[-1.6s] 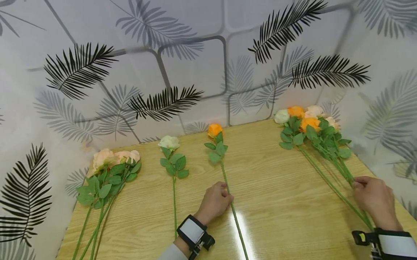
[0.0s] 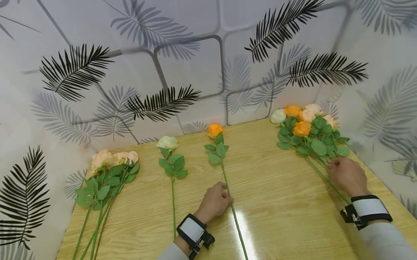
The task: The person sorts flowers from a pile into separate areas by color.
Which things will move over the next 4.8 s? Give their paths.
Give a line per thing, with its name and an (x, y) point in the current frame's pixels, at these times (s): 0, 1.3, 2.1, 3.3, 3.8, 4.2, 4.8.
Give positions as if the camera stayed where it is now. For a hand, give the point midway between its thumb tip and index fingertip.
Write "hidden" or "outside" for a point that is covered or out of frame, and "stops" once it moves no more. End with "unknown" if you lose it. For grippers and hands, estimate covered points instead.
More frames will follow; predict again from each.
long-stemmed orange rose: (321, 148) (325, 137) (310, 134) (258, 149) (249, 155) (248, 156) (250, 159)
left hand: (230, 188) (230, 187) (233, 179) (255, 179) (256, 183) stops
right hand: (321, 163) (331, 154) (303, 156) (262, 181) (255, 186) (255, 188) (253, 191)

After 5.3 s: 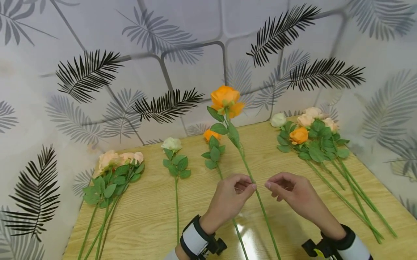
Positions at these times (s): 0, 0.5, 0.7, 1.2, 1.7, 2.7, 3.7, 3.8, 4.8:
long-stemmed orange rose: (244, 159) (239, 165) (238, 166) (234, 169) (231, 171) (230, 174) (231, 175) (231, 175) (241, 176)
short-stemmed orange rose: (315, 154) (315, 154) (315, 154) (315, 154) (317, 152) (301, 145) (273, 156) (273, 156) (266, 158)
left hand: (253, 180) (250, 184) (247, 184) (242, 186) (238, 186) (235, 187) (236, 189) (236, 190) (251, 181)
right hand: (264, 179) (299, 167) (312, 165) (321, 172) (324, 175) (302, 165) (277, 180) (276, 180) (268, 182)

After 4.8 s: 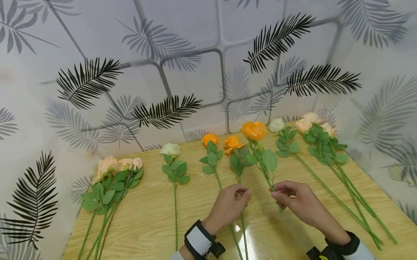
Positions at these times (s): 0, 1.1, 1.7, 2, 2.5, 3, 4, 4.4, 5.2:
short-stemmed orange rose: (263, 162) (249, 169) (236, 169) (233, 171) (228, 174) (229, 177) stops
white rose: (302, 160) (302, 160) (302, 160) (302, 160) (302, 160) (302, 160) (294, 149) (284, 148) (253, 158)
left hand: (249, 186) (256, 187) (242, 184) (236, 184) (232, 184) (231, 187) (231, 187) (239, 185) (252, 182)
right hand: (267, 186) (260, 193) (307, 174) (318, 178) (320, 184) (319, 184) (304, 179) (295, 183) (270, 199)

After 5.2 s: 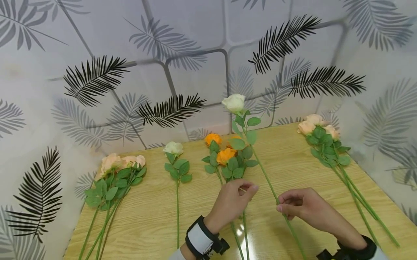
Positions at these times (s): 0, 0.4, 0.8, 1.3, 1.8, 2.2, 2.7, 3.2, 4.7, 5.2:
white rose: (257, 157) (241, 167) (234, 164) (213, 158) (193, 161) (181, 168) (176, 177) (178, 179) (177, 185) (177, 185)
long-stemmed peach rose: hidden hidden hidden (339, 165) (339, 165) (339, 165) (339, 165) (340, 167) (329, 155) (309, 157)
left hand: (255, 182) (253, 181) (248, 180) (223, 170) (205, 174) (192, 180) (185, 188) (185, 193) (186, 190) (192, 185)
right hand: (272, 200) (261, 206) (262, 199) (309, 177) (345, 183) (345, 189) (344, 188) (349, 190) (328, 174) (306, 178)

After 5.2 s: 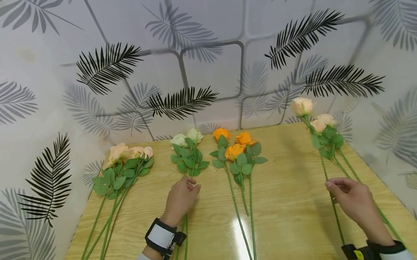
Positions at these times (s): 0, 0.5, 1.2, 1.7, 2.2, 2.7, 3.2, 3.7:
long-stemmed peach rose: (322, 157) (298, 156) (272, 160) (253, 165) (247, 170) (248, 168) (225, 160) (192, 161)
left hand: (200, 179) (220, 183) (242, 189) (255, 190) (257, 190) (256, 189) (236, 181) (199, 176)
right hand: (318, 178) (297, 180) (279, 186) (264, 194) (258, 200) (255, 201) (265, 195) (296, 179)

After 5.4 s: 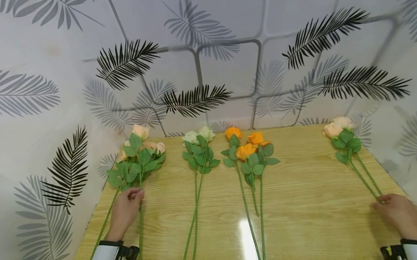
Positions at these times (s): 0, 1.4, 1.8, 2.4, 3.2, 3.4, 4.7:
short-stemmed peach rose: (349, 160) (349, 160) (350, 158) (351, 154) (343, 148) (335, 146) (284, 141)
left hand: (149, 186) (148, 193) (147, 193) (146, 186) (176, 179) (183, 178) (222, 178)

